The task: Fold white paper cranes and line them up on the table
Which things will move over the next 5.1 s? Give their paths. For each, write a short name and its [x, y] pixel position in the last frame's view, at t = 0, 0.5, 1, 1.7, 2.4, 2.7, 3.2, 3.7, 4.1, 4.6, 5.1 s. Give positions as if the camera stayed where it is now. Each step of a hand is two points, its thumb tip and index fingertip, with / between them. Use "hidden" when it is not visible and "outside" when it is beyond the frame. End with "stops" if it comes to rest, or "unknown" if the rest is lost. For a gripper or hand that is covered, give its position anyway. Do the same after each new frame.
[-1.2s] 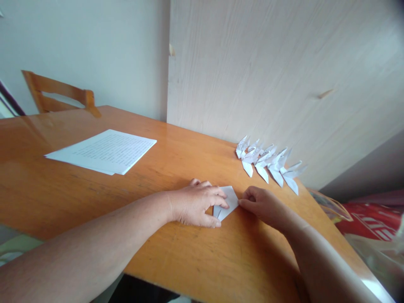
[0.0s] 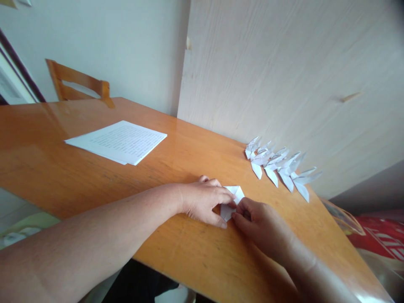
partly folded white paper crane: [232, 200] [232, 200] [232, 200] [234, 199] [233, 202] [235, 201] [235, 199] [237, 189] [235, 175] [242, 182] [231, 196]
left hand: [228, 231]/[239, 211] [227, 231]/[240, 210] [224, 231]/[241, 213] [227, 210]/[238, 210] [228, 230]/[240, 211] [225, 226]/[241, 211] [214, 205]/[234, 215] [225, 208]/[234, 189] [225, 176]/[226, 177] [234, 183]/[234, 179] [214, 196]/[223, 196]
right hand: [238, 215]/[241, 222] [233, 217]/[238, 226] [233, 217]/[239, 225] [227, 224]/[232, 232] [247, 198]/[254, 206] [251, 193]/[248, 191] [250, 196]/[242, 185] [252, 188]/[255, 182] [254, 188]/[251, 177] [252, 191]/[248, 191] [242, 210]/[236, 204]

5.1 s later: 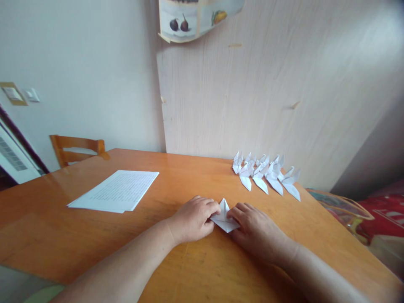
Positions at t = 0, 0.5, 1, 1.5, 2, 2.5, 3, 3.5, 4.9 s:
left hand: [209, 221]/[217, 219] [214, 229]/[216, 229] [219, 221]/[216, 225] [219, 219]/[216, 220] [218, 216]/[218, 219] [208, 223]/[218, 221] [217, 230]/[217, 229] [223, 221]/[219, 227] [219, 221]/[230, 218]
right hand: [238, 229]/[231, 224] [234, 235]/[233, 236] [231, 222]/[235, 229] [233, 223]/[236, 223] [233, 223]/[236, 224] [235, 233]/[234, 234] [237, 230]/[238, 235] [236, 223]/[242, 230] [235, 224]/[240, 226]

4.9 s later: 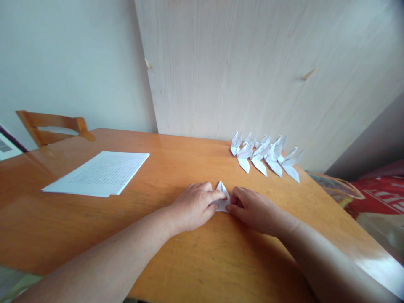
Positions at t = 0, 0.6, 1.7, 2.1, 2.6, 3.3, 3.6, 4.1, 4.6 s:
left hand: [214, 205]/[225, 201] [219, 206]/[224, 207] [218, 206]/[226, 202] [216, 206]/[225, 202] [220, 207]/[221, 201] [216, 211]/[222, 199] [210, 210]/[221, 199] [204, 211]/[222, 201] [205, 212]/[220, 198]
right hand: [231, 207]/[236, 208] [226, 204]/[237, 209] [241, 212]/[236, 207] [241, 211]/[238, 206] [236, 213]/[237, 206] stops

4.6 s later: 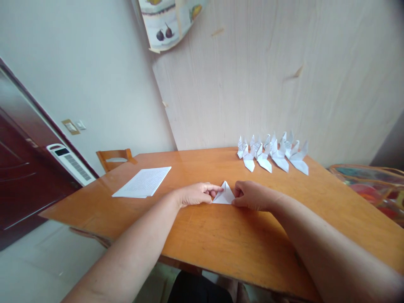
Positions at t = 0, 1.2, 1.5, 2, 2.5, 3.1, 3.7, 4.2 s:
partly folded white paper crane: [225, 194] [224, 181] [222, 183] [225, 183] [230, 192] [229, 195] [226, 193] [226, 193]
left hand: [211, 204]/[224, 194] [219, 191]/[218, 178] [213, 184]/[216, 179] [215, 185]/[218, 181] [216, 192]/[226, 190] [217, 200]/[223, 200] [217, 201]/[222, 197] [219, 203]/[220, 204]
right hand: [238, 204]/[238, 199] [231, 174]/[236, 179] [226, 182]/[228, 182] [229, 192]/[233, 192] [234, 191]/[232, 184] [236, 200]/[236, 201] [239, 200]/[237, 203] [239, 202]/[237, 207]

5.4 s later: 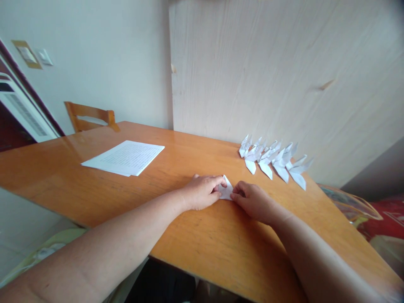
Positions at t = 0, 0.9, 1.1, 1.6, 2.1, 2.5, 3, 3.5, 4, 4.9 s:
left hand: [219, 193]/[226, 189] [221, 193]/[228, 194] [221, 193]/[228, 194] [224, 197]/[228, 195] [222, 197]/[229, 195] [222, 196]/[229, 195] [223, 197]/[229, 194] [220, 194]/[229, 195] [218, 194]/[229, 195] [224, 199]/[228, 193]
right hand: [234, 196]/[236, 198] [233, 197]/[235, 199] [228, 197]/[235, 198] [230, 199]/[236, 199] [238, 201]/[236, 196] [241, 201]/[239, 196] [245, 200]/[242, 195] [230, 198]/[239, 195] [228, 198]/[238, 195] [235, 201]/[239, 196]

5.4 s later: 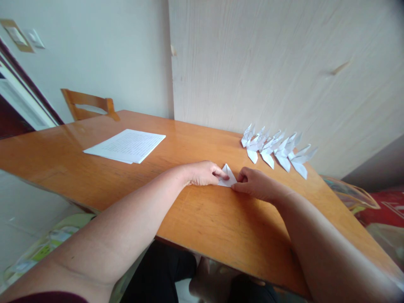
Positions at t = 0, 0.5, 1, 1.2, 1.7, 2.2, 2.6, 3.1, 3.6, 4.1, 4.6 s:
partly folded white paper crane: [227, 177] [227, 177] [226, 177] [226, 177] [232, 172] [231, 170] [229, 180] [229, 181] [226, 174] [218, 159] [218, 159]
left hand: [216, 186]/[229, 182] [214, 183]/[227, 181] [218, 187]/[221, 178] [218, 185]/[220, 181] [224, 176]/[234, 165] [226, 167]/[225, 172] [229, 167]/[223, 175] [228, 166]/[222, 174] [223, 161]/[220, 168] [214, 149]/[210, 157] [213, 149]/[210, 156]
right hand: [236, 188]/[240, 184] [236, 188]/[239, 185] [238, 186]/[240, 183] [236, 185]/[237, 185] [240, 173]/[245, 182] [237, 166]/[234, 169] [233, 167]/[237, 180] [230, 168]/[230, 183] [222, 180]/[224, 190] [223, 185]/[224, 187] [227, 178]/[230, 184]

